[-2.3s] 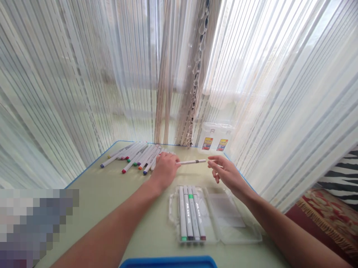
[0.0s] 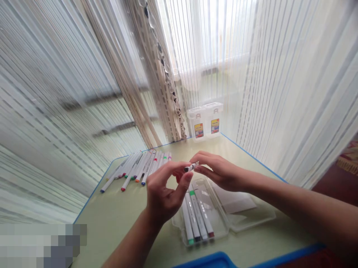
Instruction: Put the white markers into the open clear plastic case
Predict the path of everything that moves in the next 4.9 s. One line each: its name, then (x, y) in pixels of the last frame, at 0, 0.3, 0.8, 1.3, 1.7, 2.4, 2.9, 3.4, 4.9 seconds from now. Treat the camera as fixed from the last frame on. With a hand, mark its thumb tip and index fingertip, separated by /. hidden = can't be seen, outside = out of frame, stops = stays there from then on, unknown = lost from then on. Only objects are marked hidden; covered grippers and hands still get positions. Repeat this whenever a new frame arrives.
left hand: (189, 176)/(190, 167) (189, 177)/(191, 170) (175, 170)/(181, 174) (175, 178)/(178, 175) (178, 180)/(180, 170) (172, 169)/(181, 168) (175, 172)/(181, 167) (177, 172)/(181, 164) (184, 169)/(182, 170)
right hand: (194, 169)/(190, 170) (195, 170)/(191, 170) (196, 170)/(197, 176) (197, 171)/(198, 179) (199, 168)/(197, 177) (199, 168)/(198, 175) (199, 168)/(199, 172) (198, 164)/(198, 168) (196, 169)/(197, 169)

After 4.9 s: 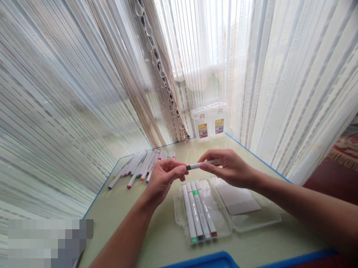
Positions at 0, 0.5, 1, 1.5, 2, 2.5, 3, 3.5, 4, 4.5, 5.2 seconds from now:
left hand: (187, 168)/(186, 169) (189, 173)/(187, 167) (186, 165)/(187, 169) (188, 166)/(189, 169) (192, 172)/(188, 171) (193, 173)/(192, 168) (191, 170)/(191, 172) (191, 168)/(191, 171) (192, 173)/(190, 167) (189, 165)/(190, 170) (193, 171)/(189, 172)
right hand: (200, 168)/(200, 169) (201, 162)/(202, 161) (200, 162)/(202, 161) (200, 163)/(201, 162) (200, 164)/(202, 164) (200, 164)/(202, 165) (199, 168)/(201, 168) (198, 166)/(199, 166) (198, 164)/(200, 165) (198, 166)/(199, 166) (198, 168)/(198, 167)

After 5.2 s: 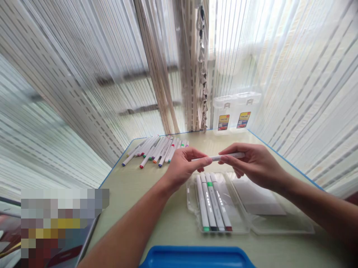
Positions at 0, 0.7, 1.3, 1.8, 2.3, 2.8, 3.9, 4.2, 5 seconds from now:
white marker with dark band: (220, 158) (217, 159) (221, 162) (220, 159) (216, 157) (213, 157) (211, 152) (212, 149) (216, 146)
left hand: (215, 162)/(208, 162) (216, 164)/(215, 160) (217, 164)/(223, 165) (215, 160)/(217, 159) (215, 157)/(213, 159) (211, 153)/(209, 157) (199, 146)/(205, 150) (193, 144)/(203, 147) (202, 150)/(203, 145)
right hand: (221, 160)/(219, 159) (220, 161)/(219, 161) (217, 166)/(226, 167) (221, 163)/(222, 160) (225, 158)/(218, 155) (233, 159)/(219, 154) (232, 147)/(221, 148) (230, 145)/(224, 147) (233, 141)/(226, 143)

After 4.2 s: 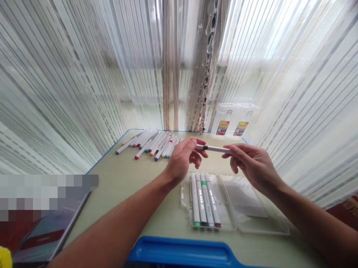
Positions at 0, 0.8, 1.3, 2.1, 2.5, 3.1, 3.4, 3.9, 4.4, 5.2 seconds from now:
white marker with dark band: (213, 149) (217, 147) (220, 160) (215, 150) (214, 147) (217, 161) (215, 149) (216, 156) (218, 157) (217, 149)
left hand: (197, 141)/(205, 145) (203, 148)/(204, 144) (215, 165)/(206, 163) (205, 148)/(210, 149) (205, 144)/(205, 147) (218, 161)/(218, 163) (203, 148)/(209, 146) (215, 158)/(213, 155) (219, 160)/(218, 158) (205, 148)/(209, 147)
right hand: (230, 148)/(224, 149) (234, 144)/(226, 145) (221, 162)/(221, 161) (235, 145)/(222, 147) (235, 144)/(226, 146) (220, 159)/(225, 163) (234, 145)/(225, 147) (223, 156)/(223, 156) (221, 158)/(218, 159) (237, 145)/(226, 146)

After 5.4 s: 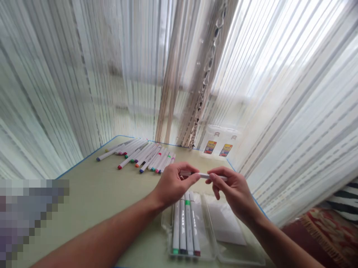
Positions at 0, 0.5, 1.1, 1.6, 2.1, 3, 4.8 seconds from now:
white marker with dark band: (202, 176) (203, 173) (206, 166) (209, 165) (210, 168) (205, 174) (192, 182)
left hand: (203, 176)/(201, 175) (199, 170)/(202, 170) (191, 161)/(197, 162) (196, 168)/(200, 160) (197, 170)/(200, 167) (201, 177)/(196, 174) (202, 195)/(199, 186)
right hand: (211, 174)/(209, 175) (213, 171)/(210, 174) (224, 162)/(215, 164) (224, 161)/(216, 165) (227, 161)/(218, 166) (211, 175)/(211, 175) unknown

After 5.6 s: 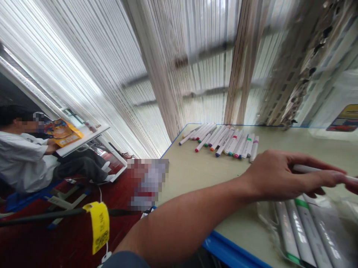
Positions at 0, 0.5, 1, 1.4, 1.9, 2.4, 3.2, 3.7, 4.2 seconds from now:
white marker with dark band: (333, 174) (335, 158) (325, 157) (327, 152) (329, 152) (346, 153) (350, 155) outside outside
left hand: (357, 191)/(348, 178) (326, 152)/(322, 156) (298, 143)/(299, 152) (301, 141)/(299, 148) (308, 138)/(304, 147) (308, 142)/(332, 146) (333, 152)/(343, 151) outside/(349, 173) (356, 174)/(352, 170)

